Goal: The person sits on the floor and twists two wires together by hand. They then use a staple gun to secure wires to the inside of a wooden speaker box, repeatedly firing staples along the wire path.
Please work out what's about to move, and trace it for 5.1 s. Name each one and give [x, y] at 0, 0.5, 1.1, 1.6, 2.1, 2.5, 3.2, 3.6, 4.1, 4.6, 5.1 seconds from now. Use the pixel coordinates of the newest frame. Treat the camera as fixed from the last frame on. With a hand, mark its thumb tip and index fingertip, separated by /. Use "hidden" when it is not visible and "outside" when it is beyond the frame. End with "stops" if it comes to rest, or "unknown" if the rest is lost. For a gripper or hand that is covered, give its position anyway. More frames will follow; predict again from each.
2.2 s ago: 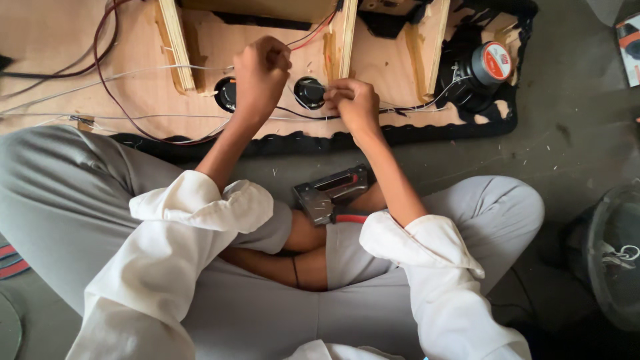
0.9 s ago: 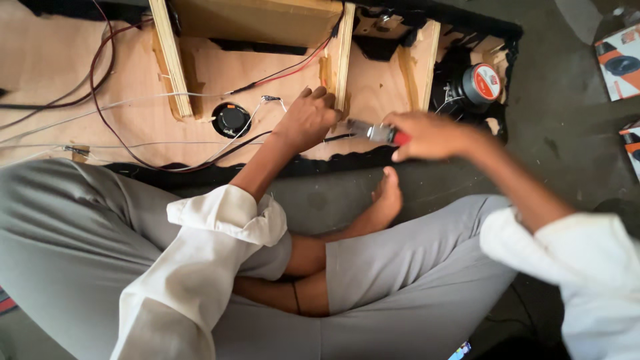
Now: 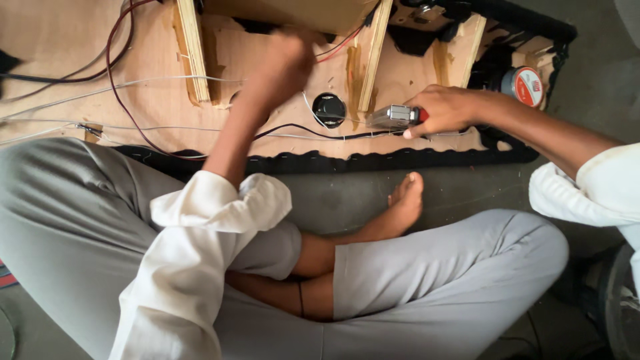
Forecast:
metal staple gun with red handle: [398, 119] [398, 116] [379, 128] [348, 133] [350, 134] [344, 133] [357, 143] [359, 143] [355, 143] [358, 132] [322, 64]
long white wire with red and black leads: [205, 78] [205, 78] [205, 78] [205, 78] [205, 78] [205, 78] [205, 78] [205, 78] [205, 78] [189, 97] [202, 92]
left hand: [306, 53]/[321, 47] [247, 4]/[244, 7] [300, 116]/[296, 119] [303, 117]/[300, 114] [307, 119]/[304, 115] [299, 120]/[308, 123] [311, 141]/[312, 145] [315, 138]/[312, 141] [309, 147]/[310, 148] [269, 89]/[267, 79] [268, 79]/[272, 80]
right hand: [408, 139]/[411, 122] [410, 137]/[418, 125] [387, 152]/[401, 144] [346, 155]/[373, 148] [345, 154]/[371, 151] [345, 160]/[366, 158] [373, 167]/[366, 147] [365, 164]/[380, 156] [364, 168]/[382, 155] [378, 153]/[361, 134] [340, 83]/[334, 69]

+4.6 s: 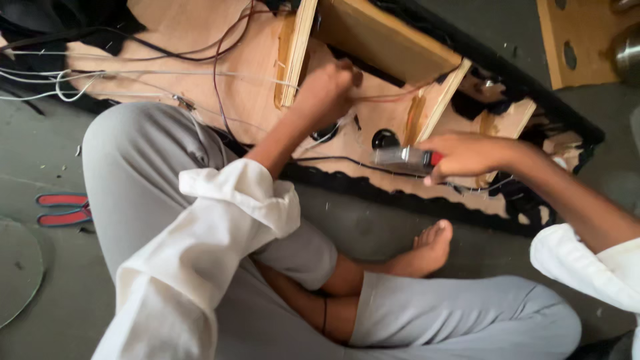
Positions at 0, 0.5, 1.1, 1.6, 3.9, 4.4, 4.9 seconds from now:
metal staple gun with red handle: [410, 158] [395, 89] [385, 87] [387, 87] [368, 91] [368, 92] [341, 92]
long white wire with red and black leads: [285, 83] [286, 80] [287, 79] [285, 80] hidden [302, 102] [296, 112]
left hand: [349, 97]/[351, 88] [345, 87]/[347, 89] stops
right hand: [433, 182]/[416, 161] [420, 112]/[412, 98] [403, 109]/[411, 99] [402, 105]/[411, 95] [384, 109]/[399, 98] [388, 118]/[401, 104] [372, 103]/[371, 89]

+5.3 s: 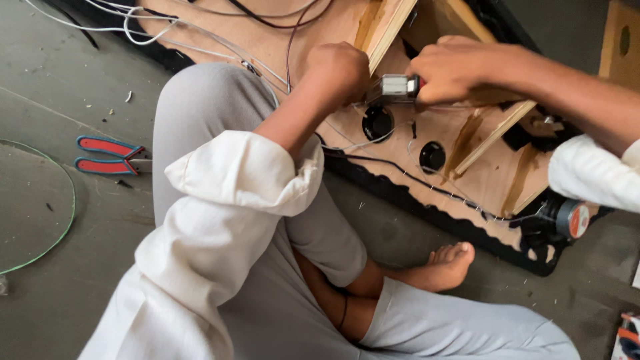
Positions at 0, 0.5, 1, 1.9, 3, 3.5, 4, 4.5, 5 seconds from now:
metal staple gun with red handle: [398, 89] [394, 95] [435, 137] outside [449, 177] [422, 156] [421, 163] [406, 168] [409, 163]
long white wire with red and black leads: [355, 104] [339, 102] [367, 122] stops
left hand: [350, 91]/[343, 90] [311, 64]/[308, 63] [340, 28]/[341, 28] [375, 102]/[376, 98] [374, 154]/[394, 117] [383, 126]/[387, 73] [340, 154]/[346, 136] [350, 149]/[358, 150] [361, 148]/[363, 152]
right hand: [428, 102]/[428, 94] [416, 107]/[417, 99] [466, 173]/[446, 136] outside [486, 187]/[465, 174] [451, 164]/[444, 150] [440, 176]/[430, 161] [422, 194]/[430, 182] [428, 191]/[434, 179]

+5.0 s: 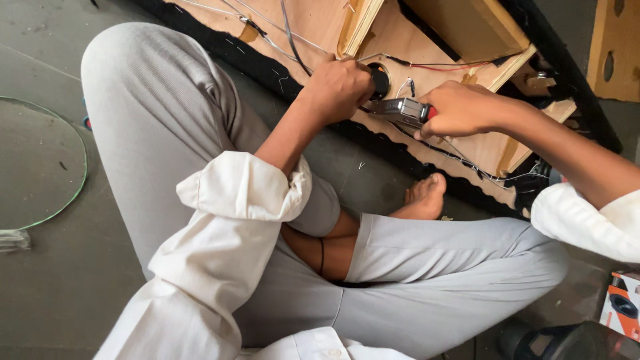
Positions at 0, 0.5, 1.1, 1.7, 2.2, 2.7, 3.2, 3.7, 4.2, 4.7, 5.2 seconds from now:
metal staple gun with red handle: [403, 111] [396, 108] [395, 109] [415, 147] [371, 119] [364, 110] [372, 116] [375, 83] [372, 79] [363, 87] [355, 167]
left hand: [356, 99]/[357, 103] [357, 94]/[360, 98] [355, 94]/[358, 97] [329, 94]/[338, 88] [325, 76]/[329, 77] [322, 71]/[329, 63] [298, 43]/[305, 40] [301, 50]/[311, 45] [301, 57]/[313, 51] [287, 33]/[292, 25] [289, 55]/[292, 52]
right hand: [421, 138]/[428, 128] [410, 132]/[415, 114] [405, 131]/[415, 118] [420, 174]/[421, 150] [386, 150]/[396, 135] [374, 140]/[389, 127] [383, 144]/[397, 133] [388, 109]/[418, 105] [374, 100]/[404, 95] [368, 108]/[383, 105] [365, 194]/[370, 159]

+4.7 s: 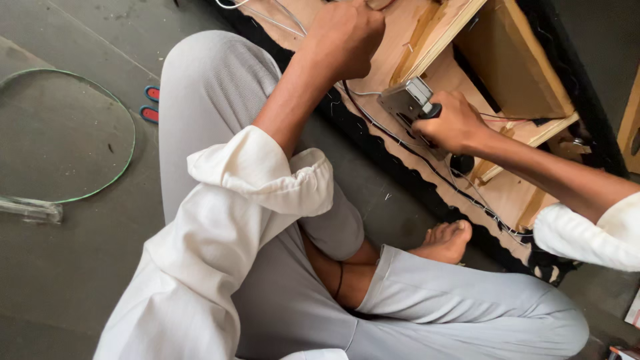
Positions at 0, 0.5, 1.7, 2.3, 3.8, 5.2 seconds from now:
metal staple gun with red handle: [413, 108] [401, 199] [398, 146] [394, 141] [403, 159] [438, 296]
left hand: [353, 47]/[359, 41] [348, 66]/[351, 64] [358, 62]/[358, 63] [356, 63]/[362, 55] [346, 59]/[351, 57] outside
right hand: [415, 127]/[428, 128] [400, 208]/[409, 176] [406, 132]/[414, 129] [399, 122]/[407, 131] [399, 164]/[409, 152] [360, 88]/[361, 80]

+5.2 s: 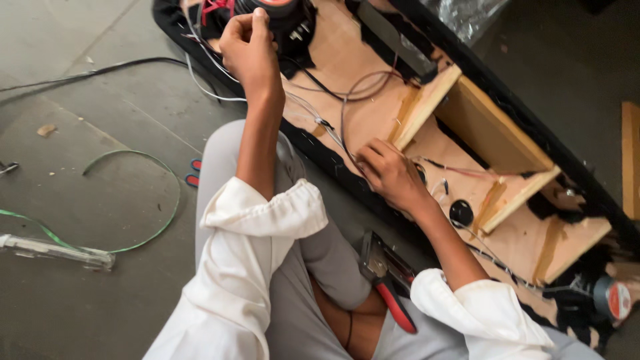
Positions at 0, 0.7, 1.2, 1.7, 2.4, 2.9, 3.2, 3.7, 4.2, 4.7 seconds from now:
dark red and black cable: [343, 120] [330, 89] [347, 54] [421, 59] [342, 109] [347, 108] [356, 153] [366, 167] [377, 177] [372, 144]
left hand: [255, 9]/[263, 24] [204, 0]/[217, 8] [345, 29]/[325, 45] [338, 69]/[325, 65] [281, 22]/[289, 1] [308, 43]/[297, 44] [358, 124]/[347, 93] [353, 140]/[356, 134] [363, 137]/[359, 140] [314, 87]/[314, 81]
right hand: [364, 163]/[364, 157] [333, 98]/[333, 88] [357, 70]/[354, 54] [503, 63]/[505, 69] [377, 170]/[376, 157] [367, 171]/[366, 158] [371, 171]/[364, 154] [378, 159]/[377, 148] [399, 194]/[400, 186] [427, 183]/[429, 174]

